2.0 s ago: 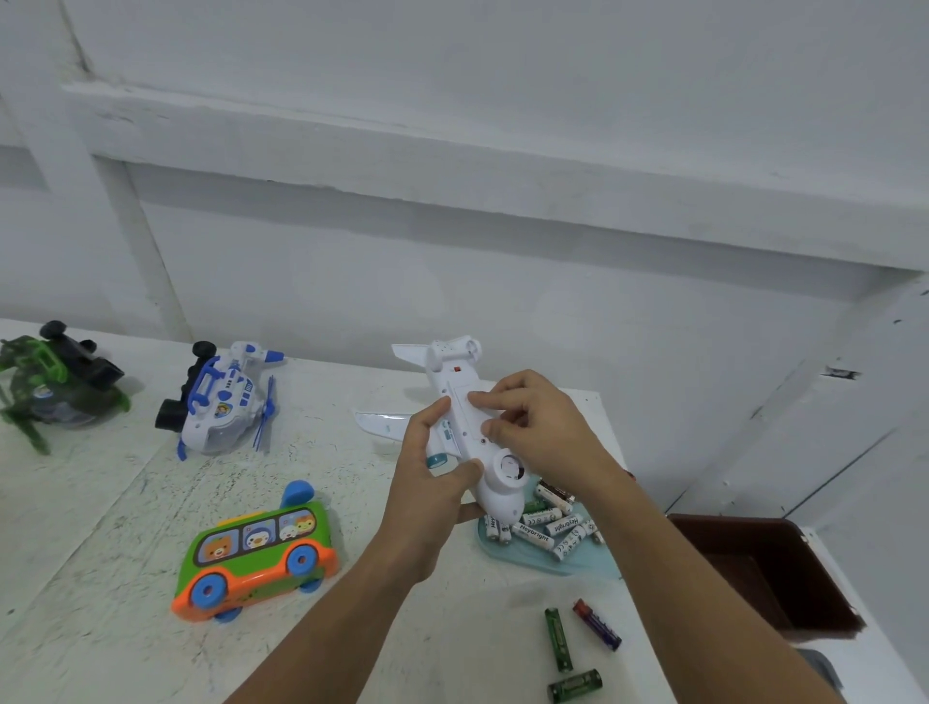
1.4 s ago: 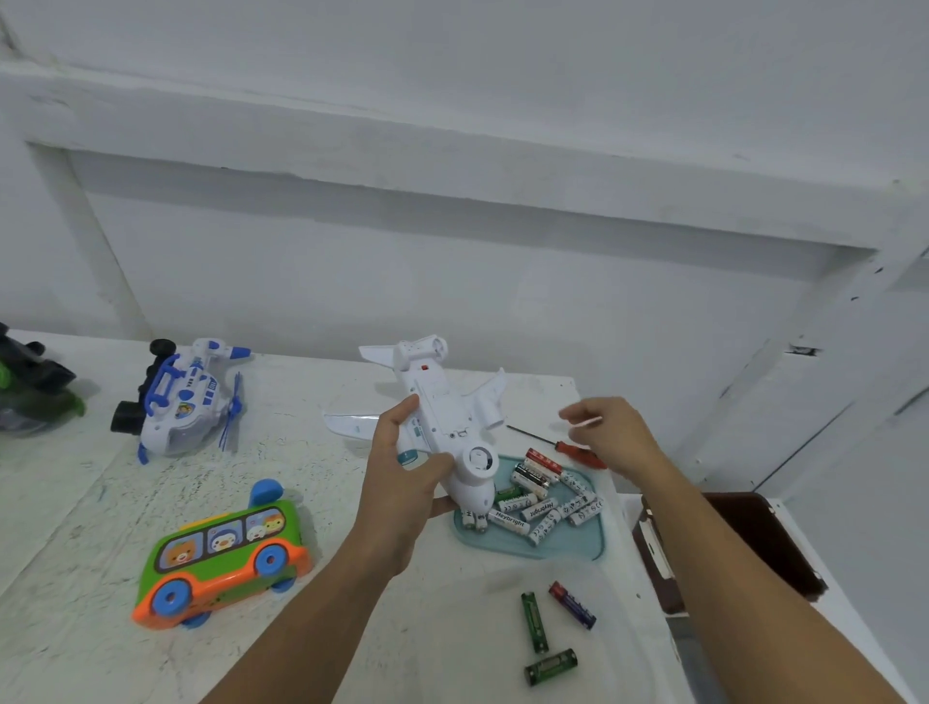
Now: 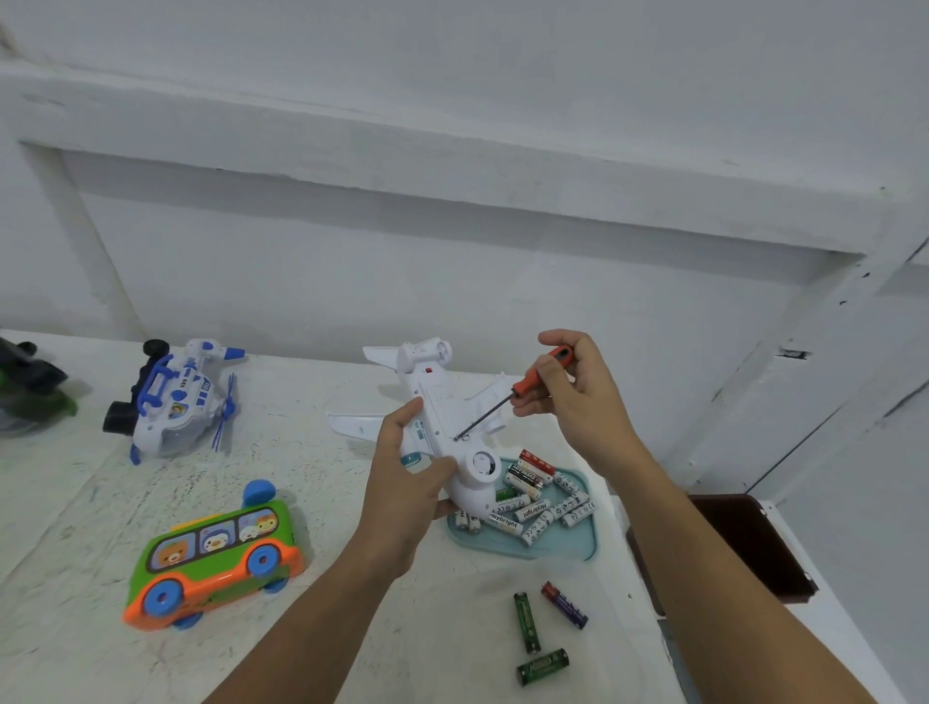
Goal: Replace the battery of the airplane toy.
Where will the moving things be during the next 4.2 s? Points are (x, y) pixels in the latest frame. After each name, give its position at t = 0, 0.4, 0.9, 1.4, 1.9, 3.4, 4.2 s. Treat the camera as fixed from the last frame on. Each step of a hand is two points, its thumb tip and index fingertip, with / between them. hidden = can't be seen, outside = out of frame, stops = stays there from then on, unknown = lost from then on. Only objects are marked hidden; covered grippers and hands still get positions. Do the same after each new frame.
red-handled screwdriver: (520, 389) (507, 389) (493, 388) (489, 392) (512, 401) (571, 460) (571, 462)
right hand: (545, 356)/(539, 340) (518, 359)/(513, 333) (493, 354)/(487, 314) (486, 359)/(483, 310) (521, 393)/(534, 376) (580, 465)/(580, 451) (551, 417)/(553, 395)

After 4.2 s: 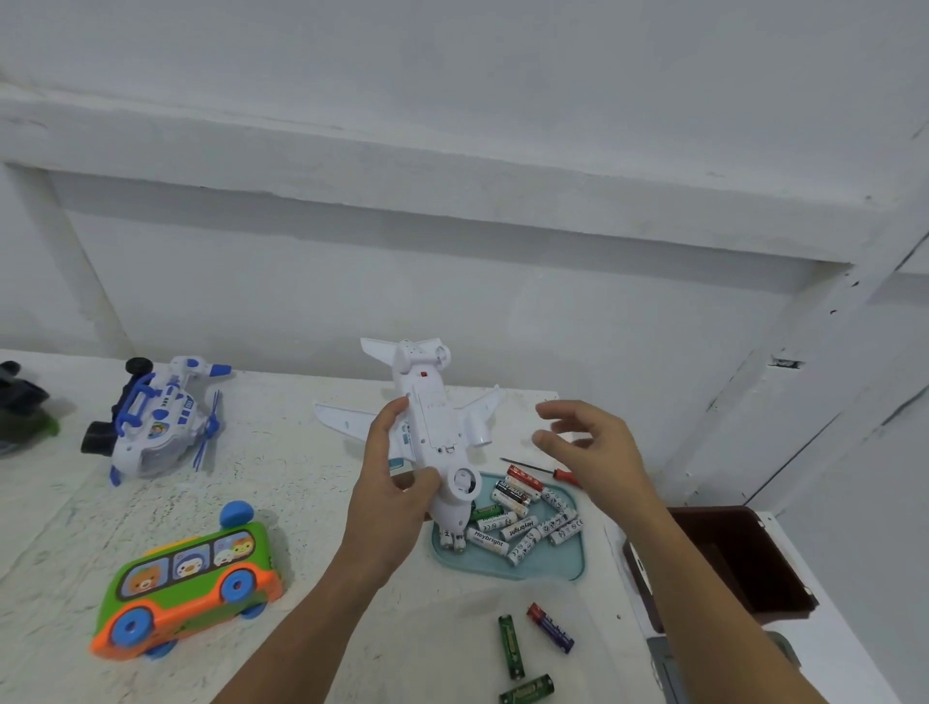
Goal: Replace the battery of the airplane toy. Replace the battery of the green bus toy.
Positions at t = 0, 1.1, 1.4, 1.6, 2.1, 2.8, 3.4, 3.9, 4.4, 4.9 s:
white and light blue toy airplane: (433, 433) (463, 395) (474, 384) (480, 381) (512, 368) (527, 394) (530, 405) stops
green and orange toy bus: (187, 586) (187, 586) (187, 586) (187, 586) (187, 586) (187, 586) (187, 586) (187, 586) (187, 586) (230, 560)
left hand: (437, 471)/(417, 399) (436, 429)/(436, 402) (450, 417)/(442, 383) (456, 411)/(440, 376) (509, 392)/(479, 354) (537, 402)/(505, 388) (542, 410)/(507, 397) (540, 405)/(507, 399) (448, 416)/(418, 387) (207, 626)/(200, 547)
right hand: (535, 432)/(537, 410) (495, 376)/(489, 357) (526, 373)/(532, 355) (539, 371)/(547, 343) (545, 382)/(559, 355) (548, 411)/(557, 392) (549, 414)/(561, 397) (555, 411)/(569, 390) (462, 414)/(469, 372) (236, 608)/(211, 524)

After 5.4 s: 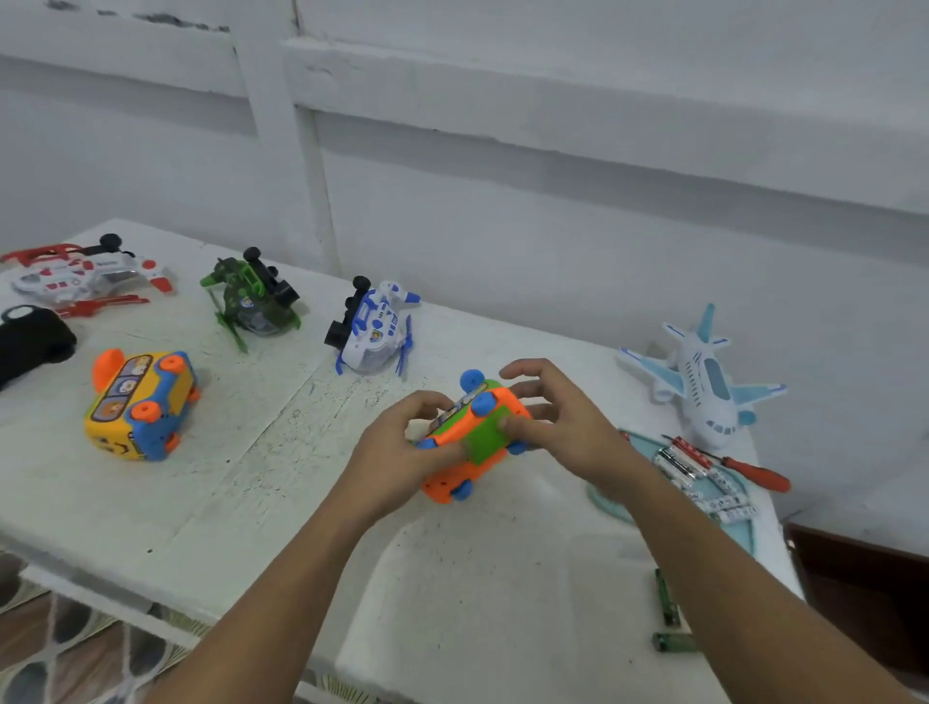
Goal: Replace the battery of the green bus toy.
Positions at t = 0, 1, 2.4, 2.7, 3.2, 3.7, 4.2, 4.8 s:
red-handled screwdriver: (733, 464) (733, 464) (763, 401) (558, 426) (464, 456) (451, 454) (392, 455) (368, 452)
green and orange toy bus: (473, 441) (684, 461) (548, 450) (474, 468) (447, 481) stops
green battery cover: (488, 435) (718, 431) (562, 426) (462, 440) (420, 453) stops
left hand: (469, 447)/(460, 411) (714, 462)/(708, 388) (558, 457)/(537, 381) (453, 467)/(444, 394) (414, 479)/(409, 401) stops
right hand: (501, 419)/(501, 376) (786, 451)/(799, 421) (765, 389)/(810, 343) (554, 420)/(595, 359) (475, 450)/(516, 385) (462, 449)/(501, 383) (407, 435)/(398, 399) (408, 431)/(394, 372)

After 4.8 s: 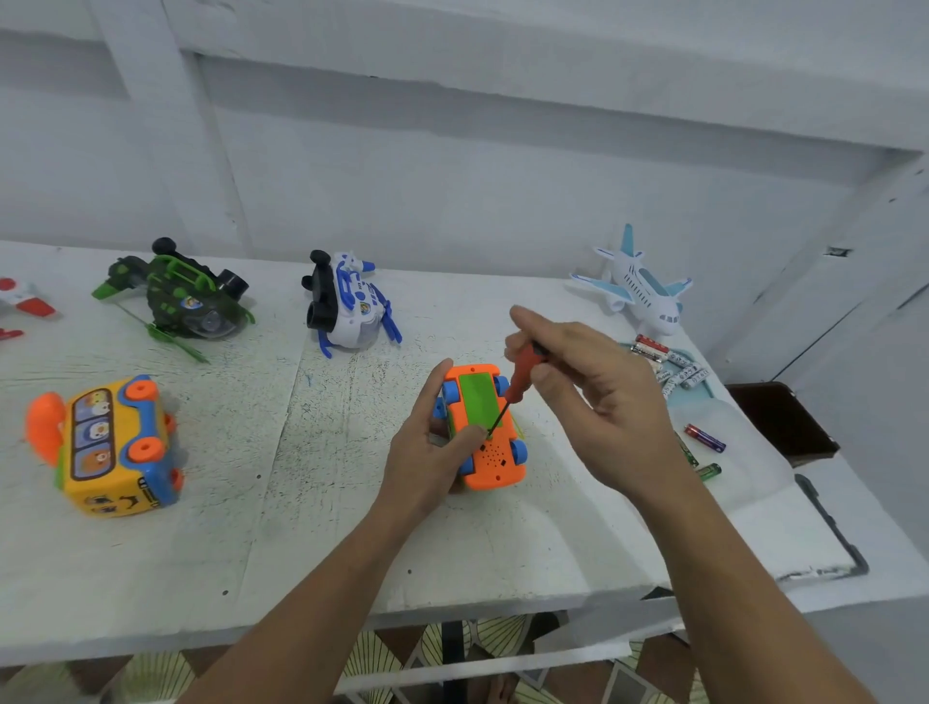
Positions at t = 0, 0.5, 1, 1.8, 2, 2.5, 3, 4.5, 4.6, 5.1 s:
red-handled screwdriver: (515, 389) (518, 393) (522, 390) (518, 397) (520, 392) (531, 363) (578, 368) (607, 379) (609, 378) (560, 393)
green and orange toy bus: (483, 427) (482, 426) (483, 427) (483, 426) (481, 426) (480, 422) (485, 409) (503, 401) (504, 404) (495, 413)
green battery cover: (479, 399) (478, 400) (480, 400) (480, 400) (478, 399) (473, 393) (473, 379) (487, 369) (488, 369) (489, 383)
left hand: (476, 422)/(444, 359) (476, 425)/(444, 360) (474, 426)/(447, 358) (478, 424)/(444, 358) (487, 424)/(445, 356) (481, 420)/(447, 362) (484, 400)/(449, 351) (499, 380)/(463, 350) (497, 379)/(464, 351) (500, 405)/(458, 350)
right hand: (540, 361)/(511, 312) (542, 364)/(510, 331) (516, 384)/(510, 338) (529, 374)/(508, 347) (534, 369)/(522, 322) (522, 372)/(542, 301) (561, 377)/(620, 305) (576, 380)/(653, 339) (578, 379)/(655, 338) (532, 387)/(559, 339)

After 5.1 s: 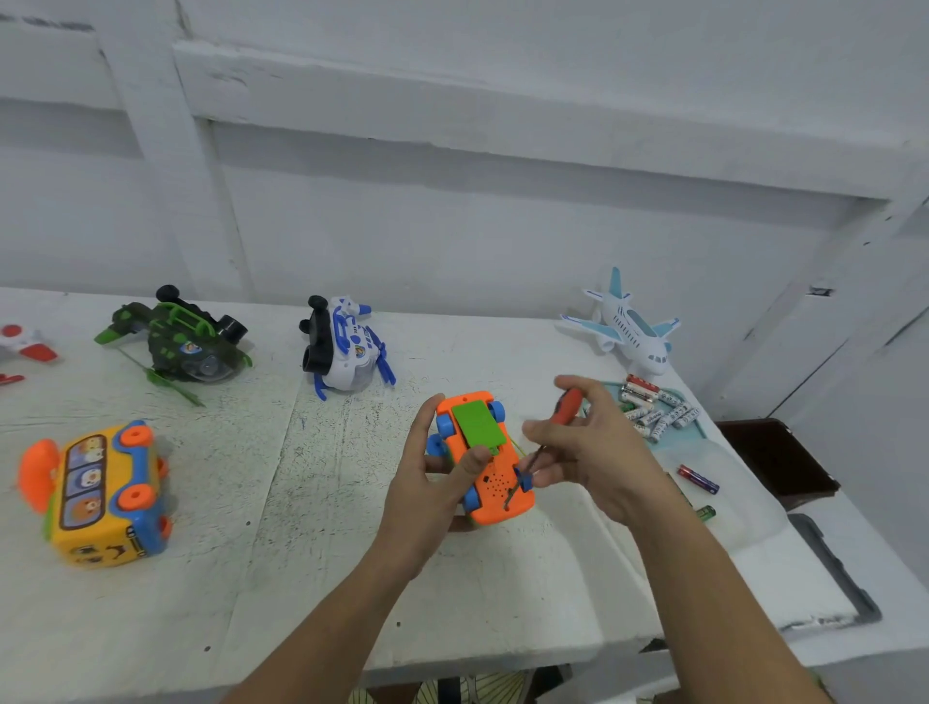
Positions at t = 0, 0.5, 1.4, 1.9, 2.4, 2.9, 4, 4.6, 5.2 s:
red-handled screwdriver: (547, 437) (524, 453) (555, 502) (901, 385) outside outside outside outside outside
green and orange toy bus: (483, 457) (471, 463) (464, 463) (600, 442) (680, 446) (697, 463) (696, 446) (698, 450) (665, 435)
green battery cover: (478, 427) (491, 435) (506, 493) stops
green AA battery: hidden hidden (465, 433) (583, 414) (645, 415) (674, 436) (696, 518) stops
black and silver AA battery: hidden (462, 437) (452, 435) (575, 413) (639, 412) hidden (637, 414) (652, 414) (691, 494)
left hand: (488, 450)/(448, 394) (479, 454)/(438, 393) (458, 458)/(432, 393) (592, 435)/(572, 363) (668, 433)/(658, 367) (706, 457)/(701, 383) (698, 441)/(645, 380) (723, 448)/(673, 368) (669, 430)/(630, 360)
right hand: (519, 431)/(546, 382) (511, 455)/(517, 408) (543, 479)/(544, 435) (661, 362)/(731, 306) (743, 372)/(814, 315) (792, 417)/(862, 363) (741, 425)/(813, 383) (756, 423)/(799, 388) (764, 443)/(810, 399)

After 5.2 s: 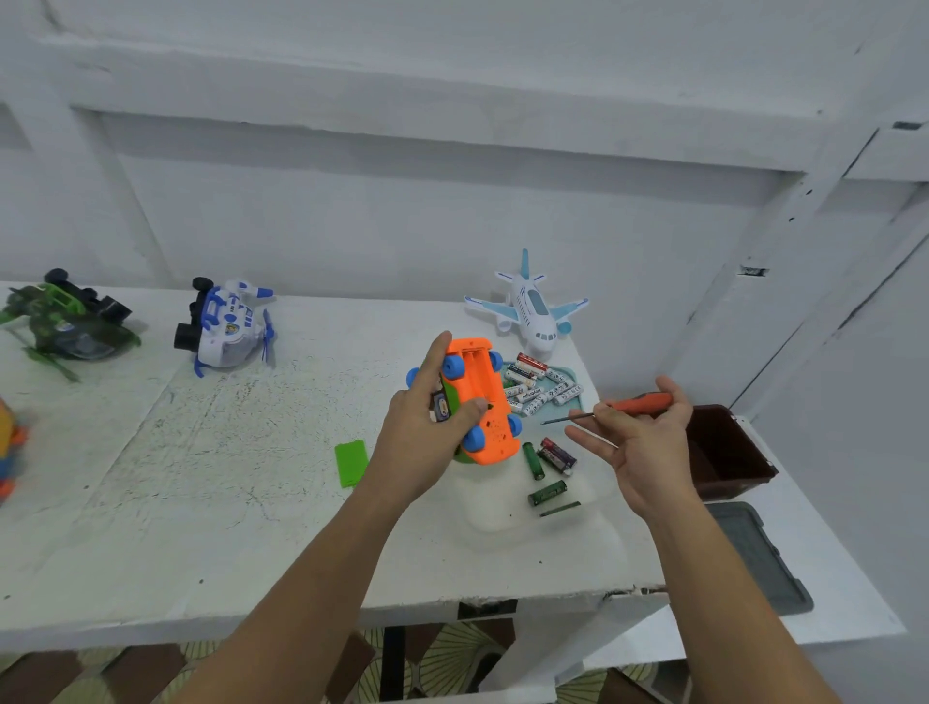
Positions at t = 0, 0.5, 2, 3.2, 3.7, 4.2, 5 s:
red-handled screwdriver: (614, 411) (543, 367) (149, 294) stops
green and orange toy bus: (476, 401) (415, 391) (298, 385) stops
blue and red AA battery: hidden (484, 374) hidden (319, 331) (291, 365) stops
left hand: (479, 396)/(444, 326) (403, 387)/(370, 338) (282, 381)/(272, 333) (287, 384)/(269, 334) stops
right hand: (594, 411)/(649, 367) (543, 380)/(576, 331) (401, 385)/(413, 352) (330, 324)/(330, 313) (294, 375)/(299, 363) (302, 383)/(291, 371) (479, 358)/(488, 367)

